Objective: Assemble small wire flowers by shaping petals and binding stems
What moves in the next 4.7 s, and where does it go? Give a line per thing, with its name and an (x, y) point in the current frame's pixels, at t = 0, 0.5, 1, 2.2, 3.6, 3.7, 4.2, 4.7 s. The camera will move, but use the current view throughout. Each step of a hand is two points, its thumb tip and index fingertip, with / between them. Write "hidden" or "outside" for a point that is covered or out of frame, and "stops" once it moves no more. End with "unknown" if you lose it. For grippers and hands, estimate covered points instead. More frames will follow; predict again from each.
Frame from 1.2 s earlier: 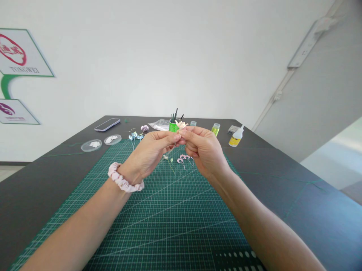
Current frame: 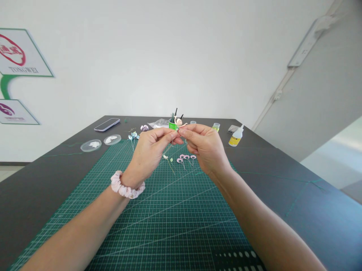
left hand: (178, 132)/(182, 141) (178, 133)/(183, 142) (177, 134)/(185, 142) (180, 135)/(185, 149) (185, 135)/(180, 147) (186, 136)/(181, 148) (183, 136)/(180, 147) (178, 133)/(180, 142)
right hand: (178, 129)/(179, 133) (178, 129)/(179, 132) (179, 129)/(180, 134) (180, 130)/(181, 137) (182, 131)/(186, 141) (184, 131)/(187, 142) (183, 132)/(186, 141) (181, 130)/(183, 135)

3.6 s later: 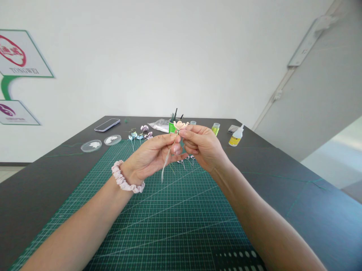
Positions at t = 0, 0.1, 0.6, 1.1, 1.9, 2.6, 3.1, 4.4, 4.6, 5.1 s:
left hand: (181, 133)/(176, 145) (182, 134)/(177, 145) (179, 134)/(176, 145) (175, 131)/(176, 140) (174, 133)/(176, 141) (177, 133)/(176, 145) (176, 134)/(174, 144) (181, 140)/(167, 149) (181, 139)/(166, 148) (179, 135)/(182, 147)

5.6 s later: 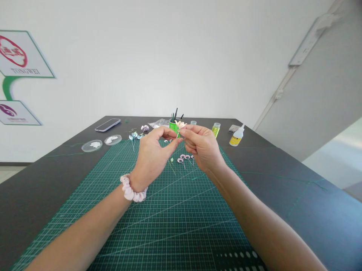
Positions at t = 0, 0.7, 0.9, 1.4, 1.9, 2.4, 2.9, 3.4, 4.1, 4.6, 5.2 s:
left hand: (181, 139)/(178, 139) (177, 137)/(174, 142) (176, 138)/(175, 142) (177, 139)/(176, 143) (178, 140)/(176, 144) (179, 140)/(177, 145) (180, 141)/(179, 146) (179, 141)/(179, 146) (181, 141)/(180, 146) (181, 141)/(181, 146) (181, 140)/(183, 146)

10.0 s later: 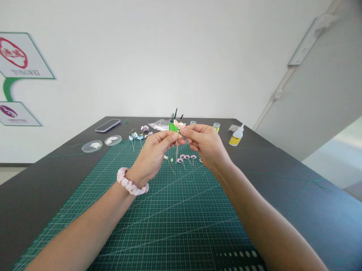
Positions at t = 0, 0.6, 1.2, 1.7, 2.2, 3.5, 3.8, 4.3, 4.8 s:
right hand: (179, 129)/(180, 135) (179, 129)/(180, 135) (178, 130)/(178, 134) (178, 130)/(178, 133) (179, 131)/(178, 134) (180, 131)/(185, 141) (180, 130)/(184, 137) (178, 128)/(178, 132) (177, 130)/(178, 134)

